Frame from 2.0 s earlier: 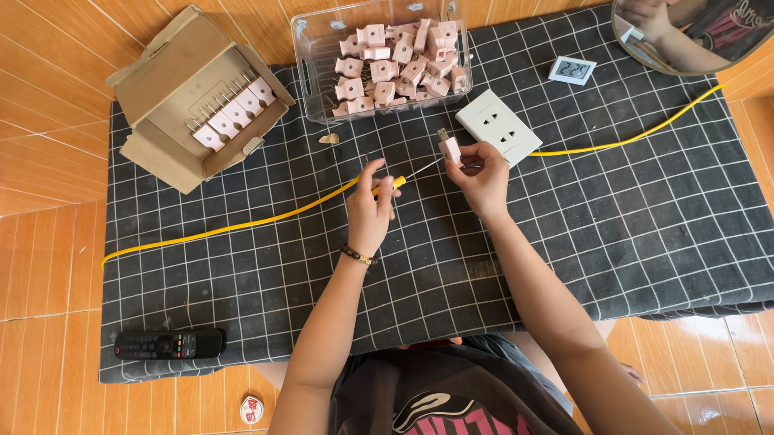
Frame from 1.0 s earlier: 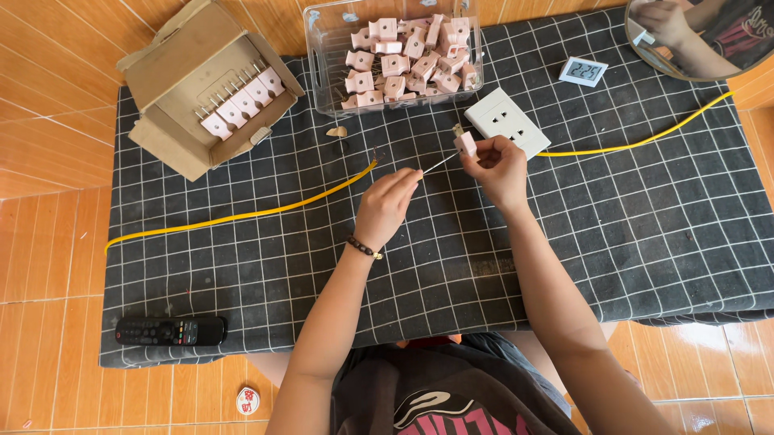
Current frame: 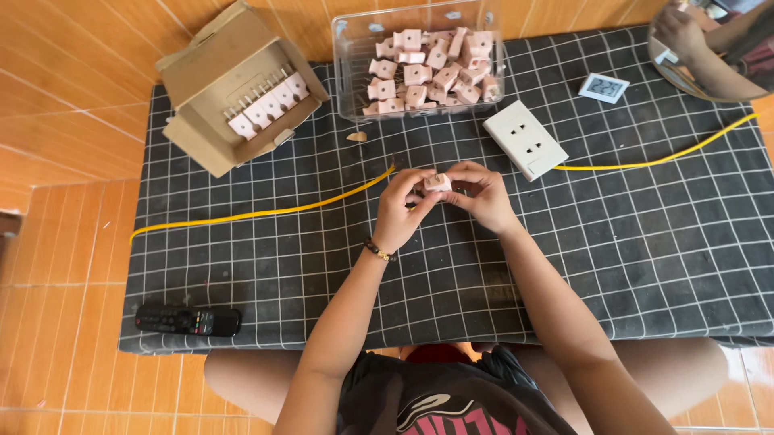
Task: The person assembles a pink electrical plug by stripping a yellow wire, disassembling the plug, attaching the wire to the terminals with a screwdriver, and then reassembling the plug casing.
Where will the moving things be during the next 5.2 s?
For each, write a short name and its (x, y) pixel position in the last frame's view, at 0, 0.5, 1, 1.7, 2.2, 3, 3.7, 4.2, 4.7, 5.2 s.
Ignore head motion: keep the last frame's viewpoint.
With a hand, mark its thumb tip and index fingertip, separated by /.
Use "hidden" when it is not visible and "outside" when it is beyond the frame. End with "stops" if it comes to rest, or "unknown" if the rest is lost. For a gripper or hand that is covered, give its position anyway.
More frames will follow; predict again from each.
yellow-handled screwdriver: (440, 195) (446, 193) (446, 193) (446, 193) (446, 193) (446, 193) (446, 193) (448, 192) (452, 190) (467, 217)
pink electrical plug: (437, 182) (344, 137) hidden hidden (235, 131) stops
left hand: (439, 192)/(435, 171) (334, 151)/(332, 138) (242, 120)/(244, 125) (228, 117)/(232, 124) (267, 117)/(272, 127) (367, 92)/(371, 100) (469, 241)/(468, 235) (451, 215)/(449, 204) (442, 202)/(451, 186) (478, 241)/(481, 211)
right hand: (435, 197)/(439, 178) (444, 184)/(442, 170) (461, 294)/(456, 290) (636, 365)/(648, 352) (686, 344)/(704, 360) (664, 343)/(677, 332) (643, 328)/(664, 308) (640, 318)/(659, 290) (647, 329)/(666, 318) (644, 328)/(658, 313)

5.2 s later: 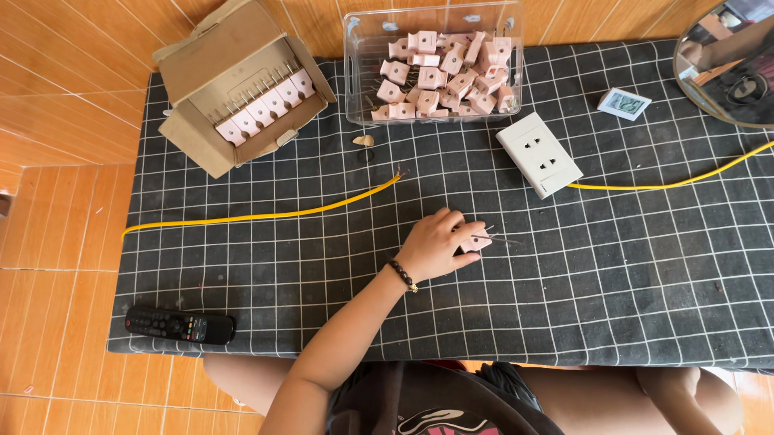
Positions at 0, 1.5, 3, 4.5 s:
yellow-handled screwdriver: (467, 234) (433, 201) (439, 206) (439, 205)
pink electrical plug: (476, 239) (445, 213) stops
left hand: (476, 256)/(481, 226) (435, 207)/(437, 193) (437, 208)/(443, 198) (436, 208)/(442, 198)
right hand: (638, 347)/(653, 332) (564, 376)/(578, 377) (322, 404)/(305, 396) (322, 403)/(302, 386)

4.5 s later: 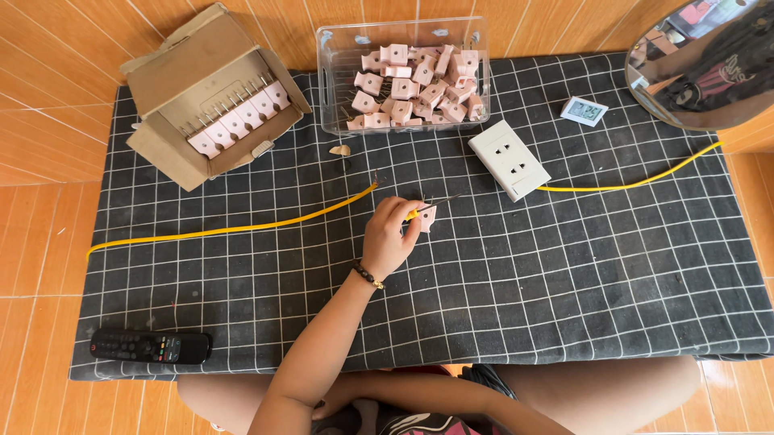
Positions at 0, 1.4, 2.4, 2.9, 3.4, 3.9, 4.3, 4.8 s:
right hand: (308, 419)/(287, 404) (566, 373)/(565, 360) (641, 361)/(647, 363) (621, 351)/(630, 337) (615, 347)/(623, 336) (619, 338)/(619, 323) (615, 336)/(619, 325) (616, 339)/(620, 313)

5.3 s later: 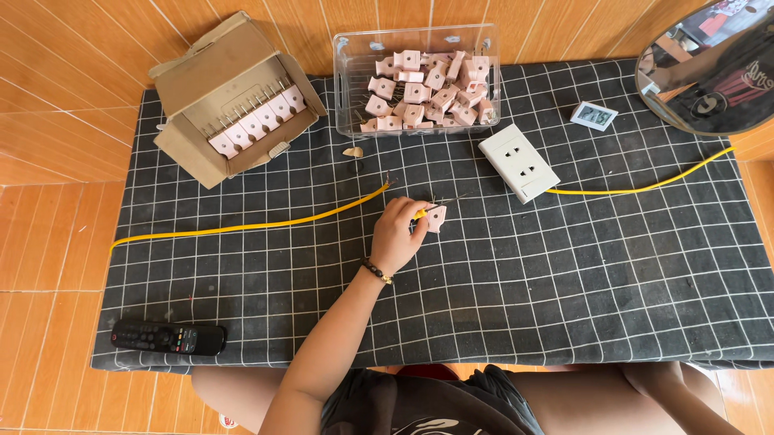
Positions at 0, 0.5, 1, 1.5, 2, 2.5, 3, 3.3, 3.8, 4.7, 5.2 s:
right hand: (621, 347)/(625, 326) (572, 371)/(575, 372) (487, 393)/(493, 397) outside outside/(449, 423) outside/(457, 427) outside/(459, 418) (511, 404)/(519, 397) (597, 179)/(631, 144) (701, 107)/(707, 105) (707, 102)/(710, 98)

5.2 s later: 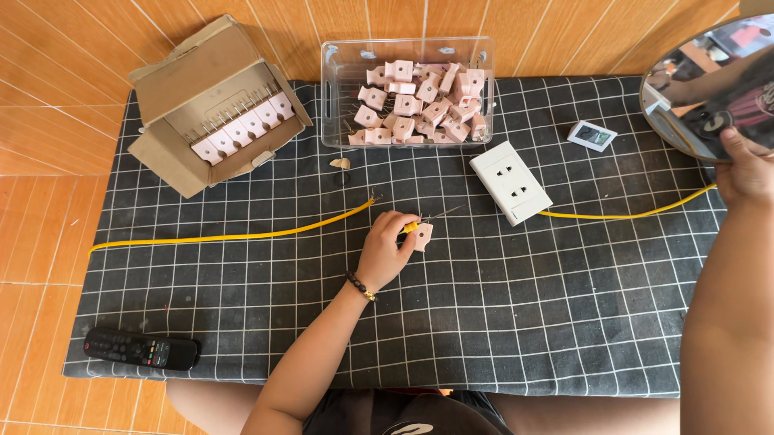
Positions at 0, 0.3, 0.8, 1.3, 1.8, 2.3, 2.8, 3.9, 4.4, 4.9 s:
pink electrical plug: (422, 236) (423, 237) (423, 238) (422, 238) (420, 239) (421, 239) (424, 239) (445, 217) (460, 202) (465, 203)
round mirror: (718, 88) (723, 87) (722, 88) (719, 91) (715, 93) (719, 96) (730, 90) (726, 108) stops
left hand: (412, 231)/(418, 220) (413, 233)/(418, 222) (413, 234)/(418, 223) (413, 234)/(418, 224) (411, 234)/(416, 223) (411, 234)/(416, 223) (413, 235)/(418, 224) (411, 237)/(408, 211) (409, 237)/(408, 223) (401, 236)/(402, 220)
right hand: (723, 126)/(726, 122) (726, 126)/(730, 127) outside/(757, 103) outside/(758, 98) (729, 130)/(729, 126) (718, 129)/(731, 128) (733, 138)/outside (437, 234)/(445, 196) (469, 212)/(468, 185) (480, 209)/(477, 181)

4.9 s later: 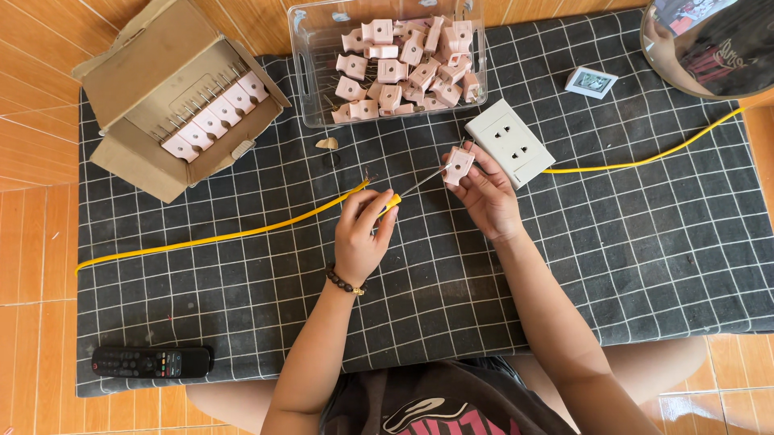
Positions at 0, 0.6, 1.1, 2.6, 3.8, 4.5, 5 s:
pink electrical plug: (457, 166) (454, 169) (455, 176) (444, 180) stops
left hand: (395, 209)/(394, 191) (397, 209)/(398, 197) (391, 208)/(398, 196) (383, 204)/(386, 194) (386, 202)/(388, 194) (377, 194)/(384, 198) (378, 200)/(386, 199)
right hand: (473, 170)/(468, 141) (467, 175)/(459, 149) (463, 180)/(465, 157) (445, 187)/(450, 162) stops

